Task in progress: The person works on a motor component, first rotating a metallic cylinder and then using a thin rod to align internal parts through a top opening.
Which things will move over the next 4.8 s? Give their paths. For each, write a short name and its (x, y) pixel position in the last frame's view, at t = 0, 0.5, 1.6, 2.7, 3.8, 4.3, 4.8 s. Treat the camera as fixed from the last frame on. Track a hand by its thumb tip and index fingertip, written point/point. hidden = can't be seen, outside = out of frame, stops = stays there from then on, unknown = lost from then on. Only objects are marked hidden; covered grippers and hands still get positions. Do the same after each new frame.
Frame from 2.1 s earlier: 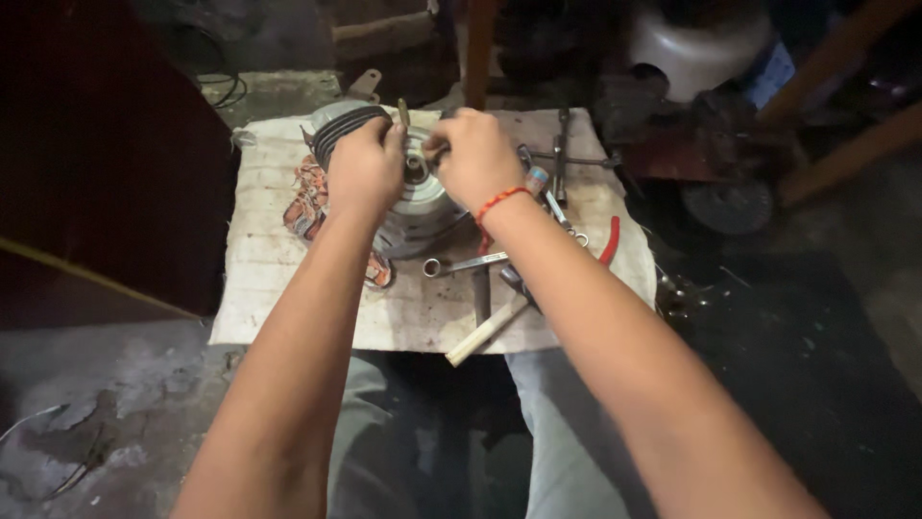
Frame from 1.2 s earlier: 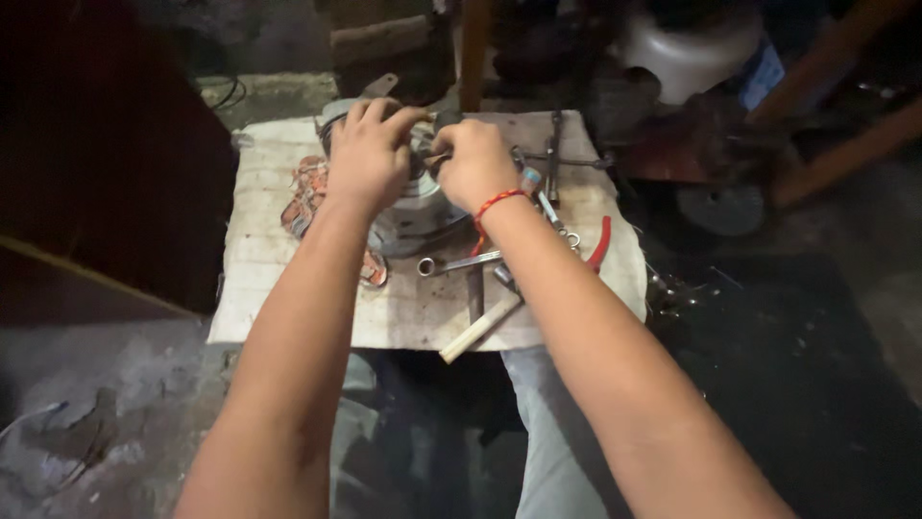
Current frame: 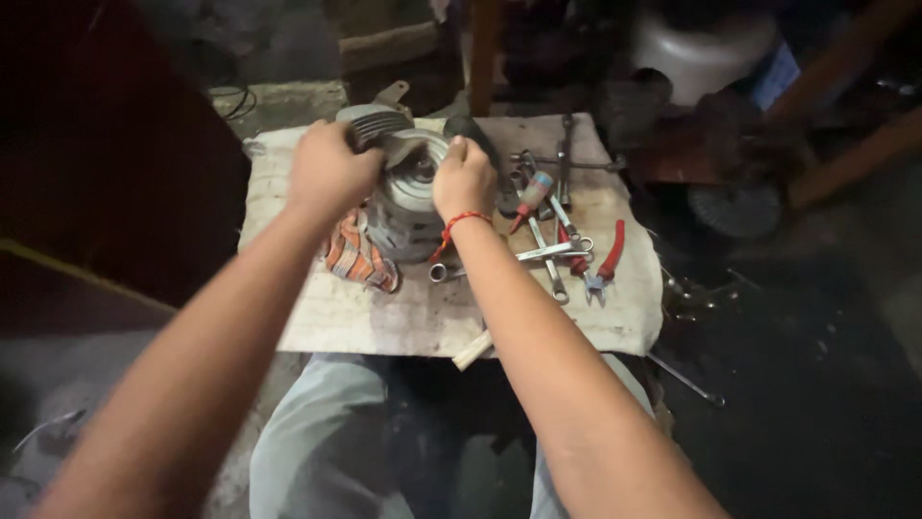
piece of dark brown sandpaper: (386, 147) (410, 157) (375, 176) hidden hidden hidden hidden
left hand: (376, 152)/(361, 142) (382, 181)/(410, 134) (378, 266)/(389, 168) (400, 267)/(384, 166) (384, 272)/(381, 171) (384, 268)/(384, 171) (383, 244)/(385, 170)

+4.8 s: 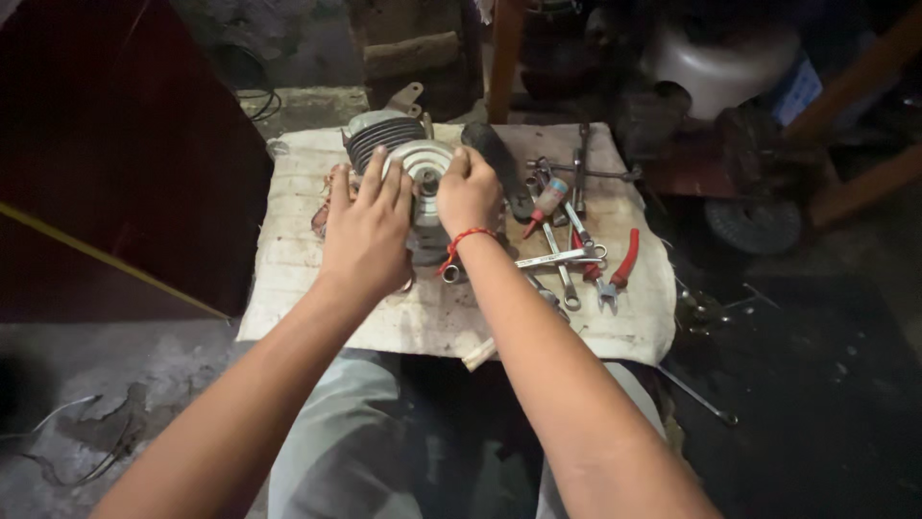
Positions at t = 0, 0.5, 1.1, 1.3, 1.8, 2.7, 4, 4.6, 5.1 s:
piece of dark brown sandpaper: hidden hidden (399, 186) (380, 197) (373, 194) (363, 189) (363, 189) (364, 133) (403, 117)
left hand: (397, 245)/(402, 173) (389, 217)/(399, 152) (394, 231)/(411, 153) (386, 253)/(409, 179) (397, 248)/(402, 177) (378, 258)/(397, 178) (381, 264)/(398, 180) (370, 156)/(363, 163) (412, 136)/(411, 116)
right hand: (460, 148)/(456, 146) (455, 149)/(453, 145) (459, 149)/(458, 145) (463, 149)/(460, 146) (462, 147)/(460, 144) (450, 146)/(451, 146) (446, 148)/(453, 149) (451, 143)/(454, 145) (442, 152)/(446, 140)

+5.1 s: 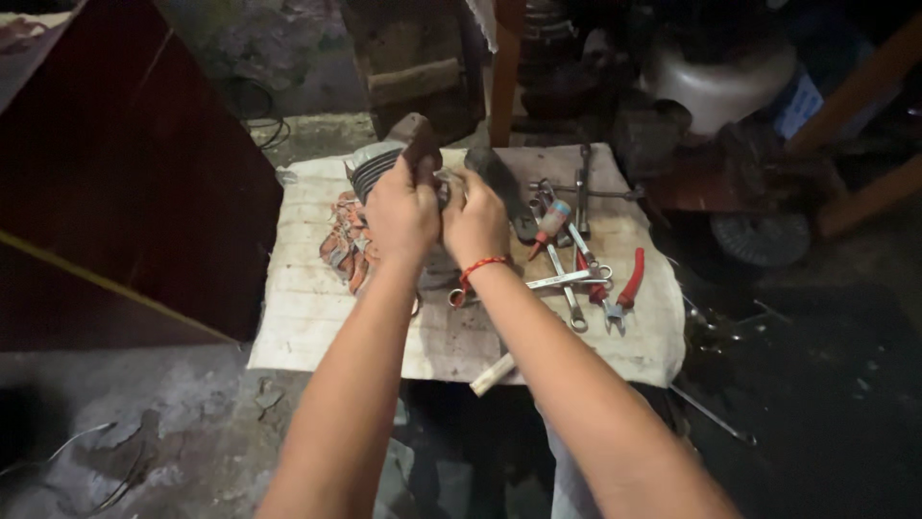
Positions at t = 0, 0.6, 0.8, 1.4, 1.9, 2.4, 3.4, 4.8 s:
piece of dark brown sandpaper: (416, 143) (415, 126) (412, 143) (443, 172) (437, 182) (423, 199) (421, 185) (434, 178)
left hand: (425, 161)/(424, 142) (381, 169)/(388, 155) (372, 169)/(374, 168) (399, 165)/(418, 163) (386, 165)/(421, 161) (384, 171)/(419, 167) (385, 157)/(424, 154) (395, 153)/(426, 150)
right hand: (454, 175)/(459, 163) (427, 138)/(433, 123) (412, 145)/(413, 133) (434, 165)/(423, 158) (445, 194)/(420, 188) (443, 193)/(418, 185) (422, 190)/(413, 187) (434, 183)/(416, 177)

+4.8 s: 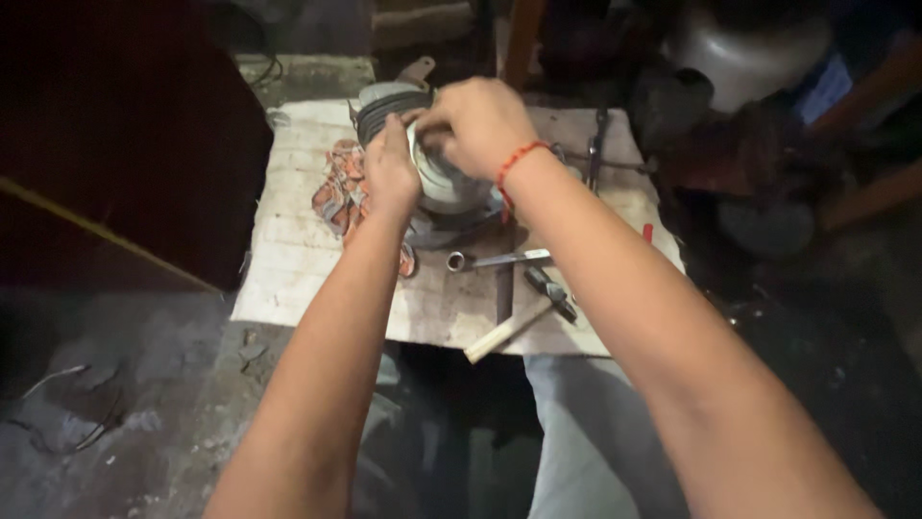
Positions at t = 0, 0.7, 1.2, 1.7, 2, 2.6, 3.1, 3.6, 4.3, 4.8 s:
piece of dark brown sandpaper: (435, 143) (430, 136) (432, 135) (425, 138) (424, 168) (426, 170) (423, 175) (427, 176) (437, 176) (444, 176)
right hand: (434, 147)/(415, 140) (429, 131)/(423, 128) (431, 137)/(421, 131) (421, 139)/(413, 134) (426, 172)/(417, 169) (429, 173)/(422, 168) (429, 181)/(427, 179) (435, 173)/(438, 174) (410, 154)/(408, 151) (447, 183)/(444, 178)

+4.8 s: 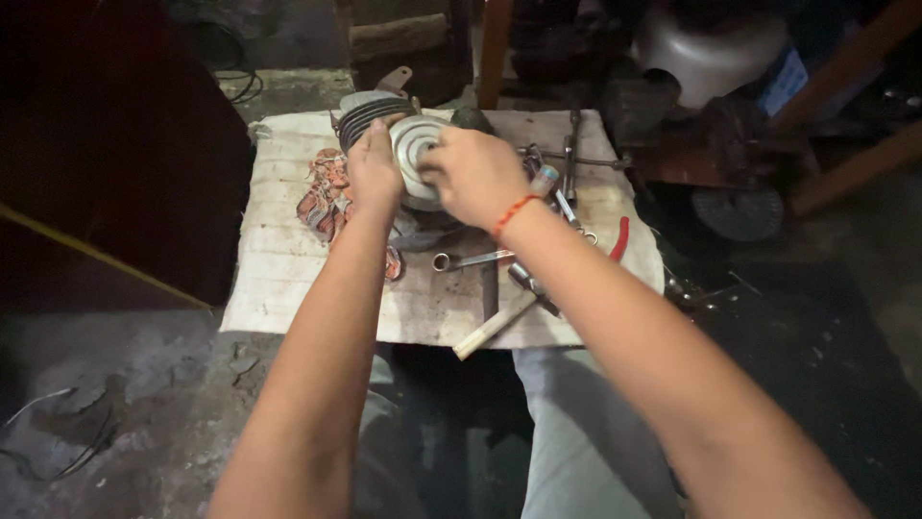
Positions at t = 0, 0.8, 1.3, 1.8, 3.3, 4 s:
small finned engine with round metal flywheel: (412, 170) (424, 168) (425, 167) (426, 166) (427, 164) (428, 157)
piece of dark brown sandpaper: (428, 169) (457, 183) (448, 170) (449, 168) (455, 143) (456, 141)
left hand: (380, 109)/(408, 104) (419, 101)/(405, 108) (418, 95)/(410, 118) (414, 100)/(408, 114) (422, 102)/(415, 118) (422, 102)/(416, 120)
right hand: (431, 175)/(428, 171) (474, 188)/(455, 173) (464, 205)/(439, 168) (457, 160)/(455, 146) (446, 136)/(449, 122) (450, 136)/(453, 126)

